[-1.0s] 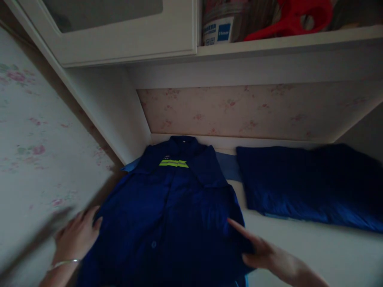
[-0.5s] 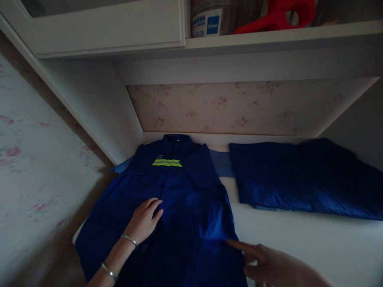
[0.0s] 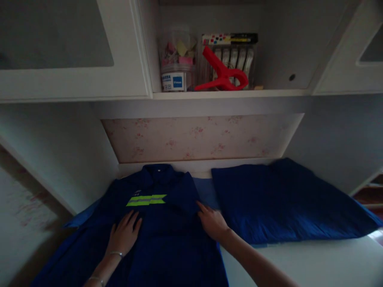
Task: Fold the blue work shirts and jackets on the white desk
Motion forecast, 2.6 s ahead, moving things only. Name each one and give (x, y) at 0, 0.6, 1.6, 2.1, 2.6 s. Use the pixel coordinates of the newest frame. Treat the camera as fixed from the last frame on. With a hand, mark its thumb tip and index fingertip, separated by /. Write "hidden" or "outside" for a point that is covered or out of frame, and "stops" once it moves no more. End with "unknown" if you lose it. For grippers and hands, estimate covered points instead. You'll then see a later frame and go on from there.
dark blue work shirt with wide reflective stripe: (144, 235) (158, 217) (161, 206) stops
dark blue work shirt with wide reflective stripe: (284, 201) (280, 194) (296, 218) hidden hidden
left hand: (140, 218)/(138, 211) (133, 224)/(138, 212) (278, 264)/(278, 227) unknown
right hand: (197, 217)/(194, 215) (220, 171)/(224, 168) unknown

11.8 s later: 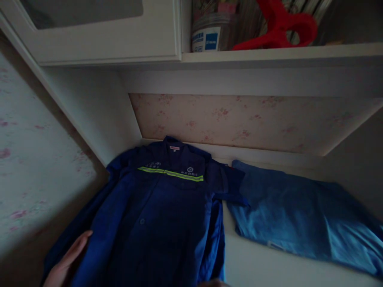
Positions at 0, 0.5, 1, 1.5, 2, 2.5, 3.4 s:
navy work shirt with thin stripe and round logo: hidden (162, 209) (162, 209) (168, 209) (167, 195) (161, 197) (161, 197)
light blue NJPC work shirt: (299, 214) (299, 214) (299, 214) (299, 214) (299, 214) (307, 219) (304, 252)

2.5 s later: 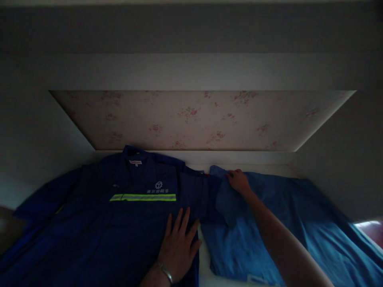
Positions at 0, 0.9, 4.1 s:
light blue NJPC work shirt: (287, 231) outside outside
left hand: (197, 241)/(200, 221) outside outside
right hand: (228, 173)/(228, 171) outside/(344, 271) (156, 258)/(155, 251)

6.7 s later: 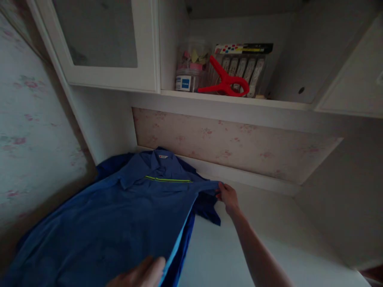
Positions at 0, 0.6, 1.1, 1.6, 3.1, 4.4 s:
light blue NJPC work shirt: (126, 223) (204, 252) (196, 247) (195, 238) (200, 238) (205, 242)
right hand: (219, 183)/(217, 187) (266, 224)/(269, 217) (227, 269)/(226, 247) (234, 231)/(233, 224) unknown

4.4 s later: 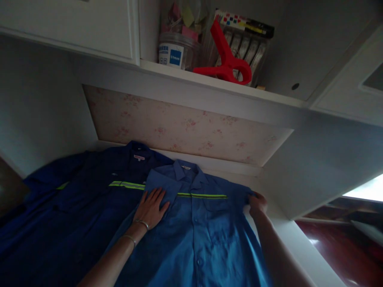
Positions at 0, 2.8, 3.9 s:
light blue NJPC work shirt: (194, 235) (215, 282) (227, 211)
left hand: (168, 203)/(166, 192) (119, 214)/(124, 209) (206, 187)/(203, 180)
right hand: (247, 193)/(248, 189) (300, 234)/(293, 216) (247, 192)/(246, 186)

